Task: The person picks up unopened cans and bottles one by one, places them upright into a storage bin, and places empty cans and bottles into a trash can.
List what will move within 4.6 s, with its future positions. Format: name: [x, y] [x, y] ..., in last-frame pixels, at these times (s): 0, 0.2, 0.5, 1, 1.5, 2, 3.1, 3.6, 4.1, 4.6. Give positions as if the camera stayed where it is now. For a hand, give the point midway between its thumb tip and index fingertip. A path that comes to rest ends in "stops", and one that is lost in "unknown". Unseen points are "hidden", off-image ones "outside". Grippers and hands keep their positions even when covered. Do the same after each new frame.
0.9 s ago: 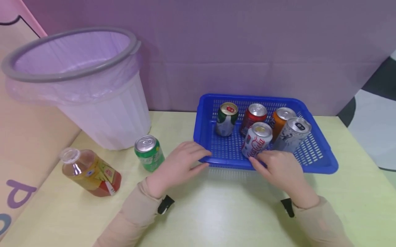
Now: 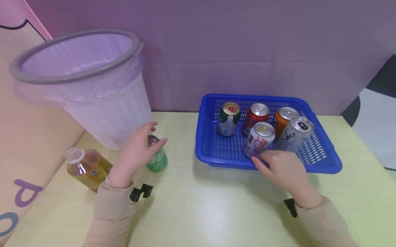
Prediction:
bright green Sprite can: [157, 156] [157, 156] [157, 153] [157, 153] [157, 154] [157, 153] [162, 150] [165, 144] [170, 140] [175, 138]
left hand: [164, 131] [161, 136] [158, 142] [159, 149] [159, 150] [159, 149] [163, 146] [165, 141] [169, 137] [172, 136]

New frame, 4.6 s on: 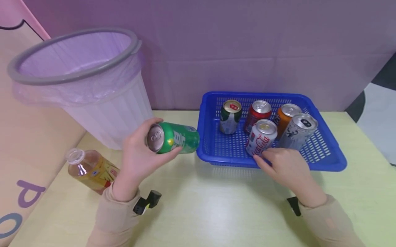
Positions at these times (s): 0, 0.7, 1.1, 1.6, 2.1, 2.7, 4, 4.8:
bright green Sprite can: [174, 139] [193, 140] [204, 141] [216, 141] [221, 141] [225, 143] [227, 139] [227, 139]
left hand: [173, 135] [192, 138] [205, 140] [218, 140] [225, 139] [231, 141] [235, 136] [235, 133]

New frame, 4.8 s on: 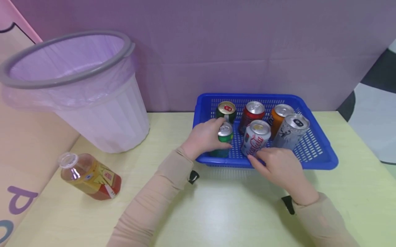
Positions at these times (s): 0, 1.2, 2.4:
left hand: [230, 134] [206, 144] unknown

